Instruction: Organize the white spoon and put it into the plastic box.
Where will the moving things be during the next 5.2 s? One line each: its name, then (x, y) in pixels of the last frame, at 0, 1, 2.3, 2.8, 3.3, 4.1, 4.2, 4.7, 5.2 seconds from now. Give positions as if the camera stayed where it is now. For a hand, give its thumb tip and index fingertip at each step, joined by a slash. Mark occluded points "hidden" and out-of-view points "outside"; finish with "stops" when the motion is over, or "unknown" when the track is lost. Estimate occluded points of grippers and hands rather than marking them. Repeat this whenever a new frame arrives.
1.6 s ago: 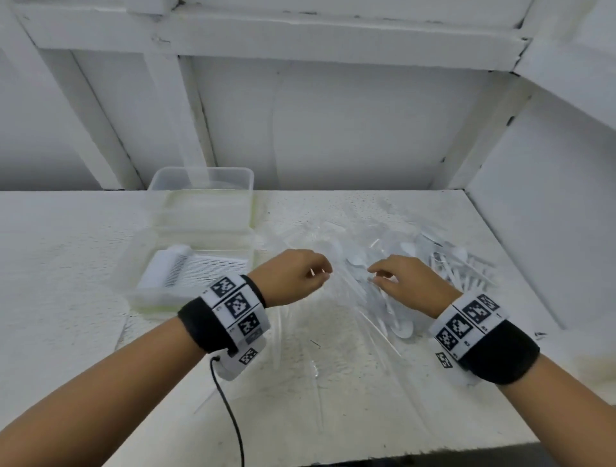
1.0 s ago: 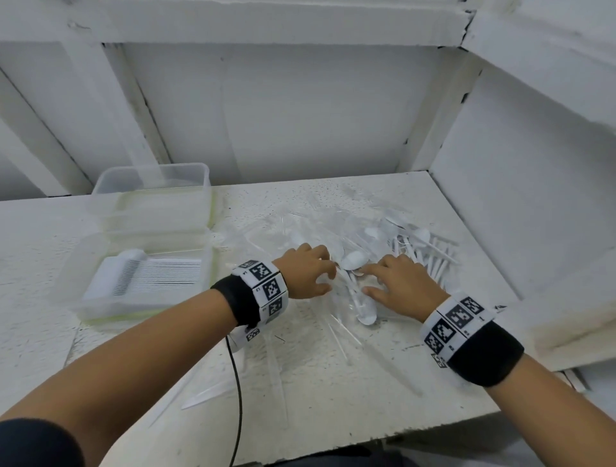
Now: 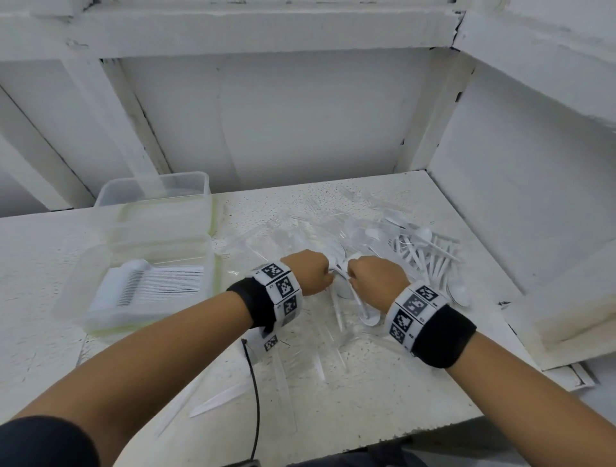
bunch of white plastic spoons: (342, 272) (352, 234) (333, 249) (358, 240) (355, 250) (360, 247) (363, 247) (369, 282) (383, 261)
left hand: (333, 269)/(314, 282) (330, 269)/(322, 270) (281, 239)/(282, 244) (290, 245)/(286, 254) (300, 251)/(291, 260) (294, 238)/(289, 237) (296, 235)/(292, 236) (272, 186)/(267, 185) (275, 206)/(279, 213)
right hand: (354, 272)/(354, 272) (361, 246)/(361, 254) (334, 265)/(336, 278) (367, 256)/(366, 261) (354, 264)/(362, 275) (355, 262)/(363, 272) (356, 265)/(365, 272) (374, 309)/(378, 296) (409, 279)/(410, 285)

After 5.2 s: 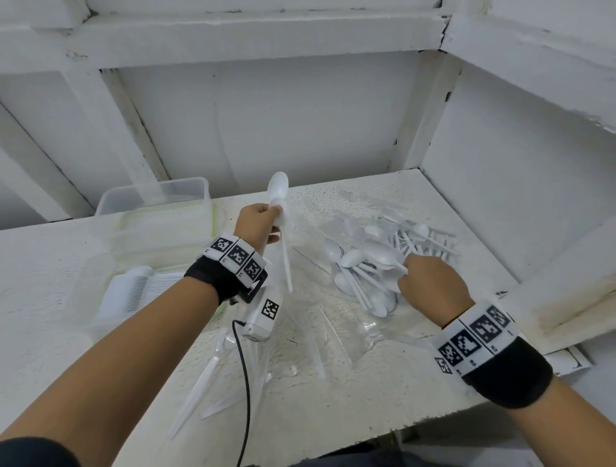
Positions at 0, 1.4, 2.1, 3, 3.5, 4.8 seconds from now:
bunch of white plastic spoons: (385, 256) (400, 219) (399, 226) (281, 234) (290, 230) (231, 276)
left hand: (277, 208)/(281, 215) (345, 271)/(337, 271) (340, 270)/(334, 269) (274, 274)/(262, 278) (217, 235)/(239, 257) (222, 260)/(227, 250)
right hand: (411, 273)/(412, 279) (387, 224)/(387, 231) (386, 234)/(385, 242) (273, 230)/(273, 238) (278, 219)/(276, 229) (236, 257)/(243, 245)

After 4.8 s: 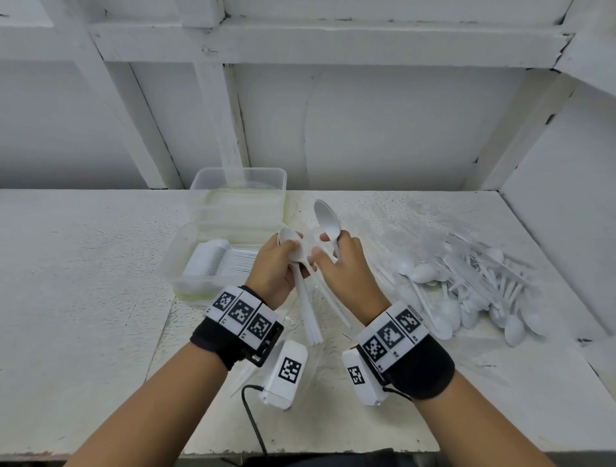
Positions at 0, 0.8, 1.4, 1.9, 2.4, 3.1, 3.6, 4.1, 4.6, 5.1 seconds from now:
bunch of white plastic spoons: (306, 262) (301, 248) (301, 249) (286, 219) (258, 213) (233, 238) hidden hidden hidden hidden
left hand: (300, 245)/(307, 237) (283, 215)/(305, 222) (277, 213)/(294, 226) (222, 205)/(231, 214) (214, 240)/(224, 236) (218, 244)/(224, 248) (200, 224)/(202, 225) (179, 236)/(180, 229) (180, 237)/(182, 230) (180, 232)/(177, 227)
right hand: (315, 245)/(321, 236) (309, 246)/(304, 237) (300, 260)/(299, 239) (302, 222)/(291, 207) (271, 215)/(263, 202) (255, 232)/(242, 225) (237, 247)/(231, 239) (255, 241)/(256, 253) (254, 242)/(255, 253) (255, 234)/(262, 243)

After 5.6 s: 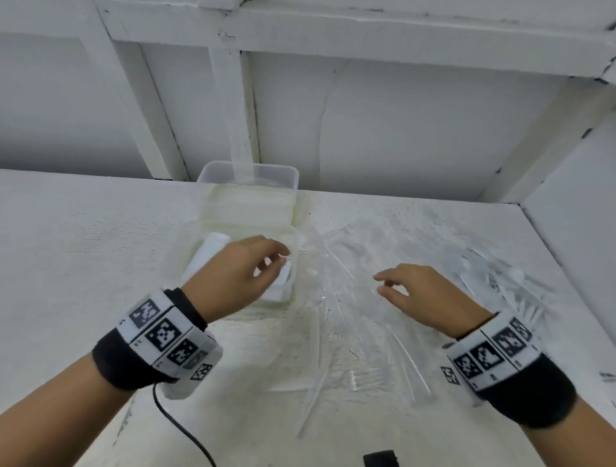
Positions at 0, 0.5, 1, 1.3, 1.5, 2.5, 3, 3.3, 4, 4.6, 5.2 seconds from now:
bunch of white plastic spoons: hidden hidden hidden hidden (442, 317) (478, 290) (433, 340) (445, 324) (540, 271) (516, 270) (459, 271)
left hand: (286, 261)/(291, 257) (400, 334)/(419, 310) (385, 325)/(395, 322) (416, 298)/(409, 299) (413, 292)/(408, 295) (438, 315)/(416, 309) (398, 278)/(393, 284) (399, 275)/(396, 278) (411, 307)/(410, 296) (426, 323)/(422, 306) (432, 229)/(431, 217)
right hand: (377, 286)/(369, 274) (435, 348)/(430, 332) (456, 319)/(449, 314) (460, 343)/(455, 351) (449, 342)/(449, 343) (478, 313)/(481, 313) (447, 357)/(440, 352) (447, 336)/(453, 347) (527, 266)/(524, 277) (489, 284)/(498, 272) (462, 288)/(451, 280)

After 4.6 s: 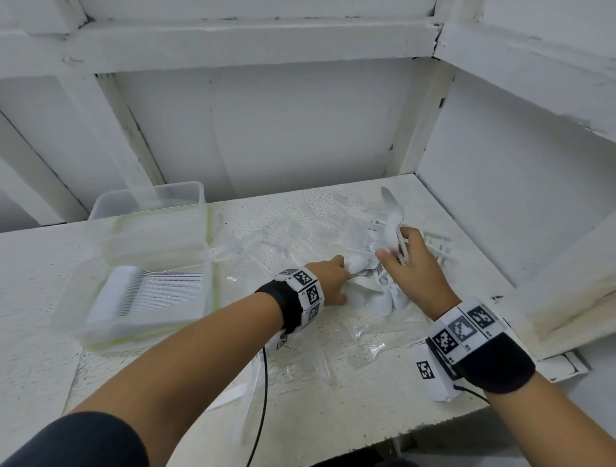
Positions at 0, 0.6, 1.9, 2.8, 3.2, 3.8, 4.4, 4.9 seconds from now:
bunch of white plastic spoons: (396, 229) (361, 242) (399, 204) (293, 221) (263, 235) (237, 229) (243, 230) (237, 249)
left hand: (347, 297)/(343, 283) (318, 211)/(317, 200) (358, 279)/(353, 276) (261, 238)/(253, 256) (200, 222)/(230, 242) (193, 239)/(222, 248) (203, 267)/(220, 263) (222, 255)/(231, 261)
right hand: (379, 247)/(385, 235) (367, 257)/(358, 252) (399, 215)/(403, 229) (279, 235)/(282, 248) (244, 245)/(255, 256) (233, 238)/(242, 254) (239, 238)/(245, 253) (226, 244)/(227, 255)

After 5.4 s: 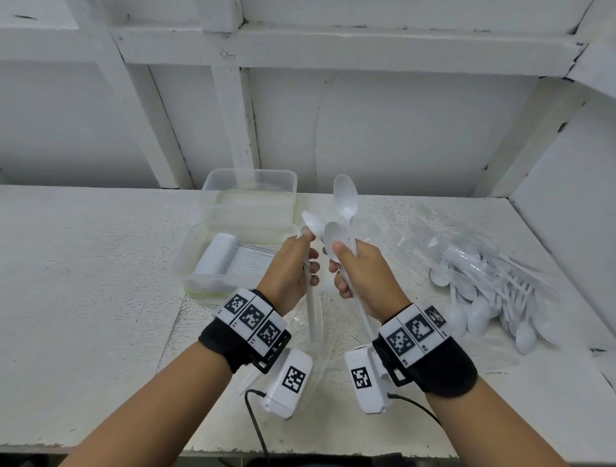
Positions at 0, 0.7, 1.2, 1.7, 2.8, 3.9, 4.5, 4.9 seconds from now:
bunch of white plastic spoons: (332, 246) (312, 250) (300, 267) (320, 267) (310, 264) (301, 224) (299, 225) (262, 261)
left hand: (309, 227)/(320, 240) (291, 223)/(314, 234) (290, 226)/(294, 229) (317, 235)/(328, 237) (303, 223)/(308, 230) (305, 229)/(318, 237) (293, 231)/(292, 244) (257, 258)/(258, 257)
right hand: (336, 241)/(328, 250) (330, 251)/(319, 245) (337, 243)/(333, 263) (307, 243)/(332, 245) (318, 258)/(313, 255) (309, 240)/(311, 230) (304, 235)/(300, 209) (266, 262)/(261, 252)

